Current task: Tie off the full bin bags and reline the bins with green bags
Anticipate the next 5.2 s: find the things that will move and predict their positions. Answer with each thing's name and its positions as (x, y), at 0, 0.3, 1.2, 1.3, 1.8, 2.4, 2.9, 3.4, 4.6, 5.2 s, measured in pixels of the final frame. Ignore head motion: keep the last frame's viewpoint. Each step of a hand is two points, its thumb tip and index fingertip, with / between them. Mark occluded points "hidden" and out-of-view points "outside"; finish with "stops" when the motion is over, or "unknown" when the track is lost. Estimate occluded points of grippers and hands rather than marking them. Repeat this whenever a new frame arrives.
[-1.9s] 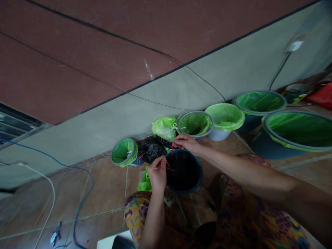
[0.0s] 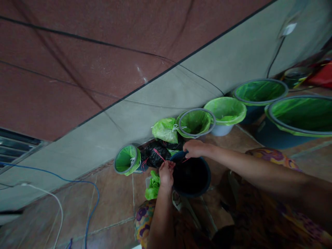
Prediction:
left hand: (169, 159)/(170, 163) (172, 160)/(174, 163) (178, 159)/(179, 162) (177, 161)/(179, 161) (180, 165)/(182, 160) (177, 163)/(180, 160) (174, 163)/(176, 160) (172, 162)/(173, 166) (179, 160)/(178, 161) (179, 164)/(181, 161)

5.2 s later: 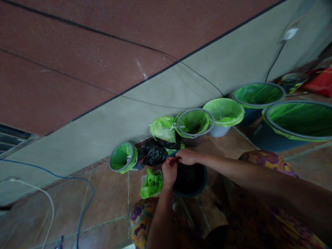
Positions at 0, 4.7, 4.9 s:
black bin bag with red drawstring: (188, 177) (143, 144) (142, 146)
left hand: (176, 163)/(178, 161) (142, 169)/(140, 166) (146, 186)/(145, 183)
right hand: (180, 160)/(178, 163) (154, 151)/(148, 146) (160, 153)/(158, 149)

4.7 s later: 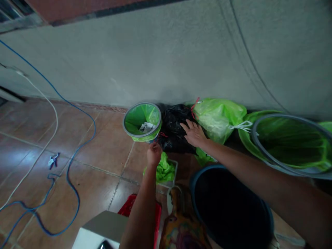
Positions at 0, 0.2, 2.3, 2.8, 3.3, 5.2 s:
green bin liner bag: (164, 169) (164, 169) hidden hidden hidden (235, 213)
left hand: (159, 148)/(157, 143) (154, 168)/(152, 163) unknown
right hand: (186, 136)/(182, 125) (190, 142)/(188, 135) unknown

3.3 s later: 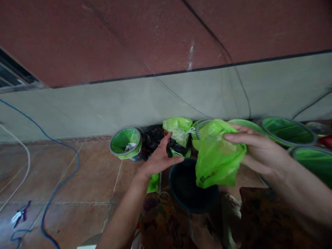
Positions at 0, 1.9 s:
green bin liner bag: (218, 154) (196, 184)
left hand: (176, 157)/(169, 138) (167, 171)/(164, 174)
right hand: (226, 136)/(223, 125) (219, 183)/(212, 168)

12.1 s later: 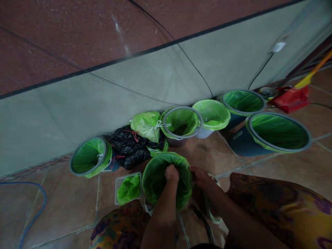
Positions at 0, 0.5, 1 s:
right hand: (186, 169)/(183, 170) (192, 173)/(188, 170) (176, 147)/(174, 150)

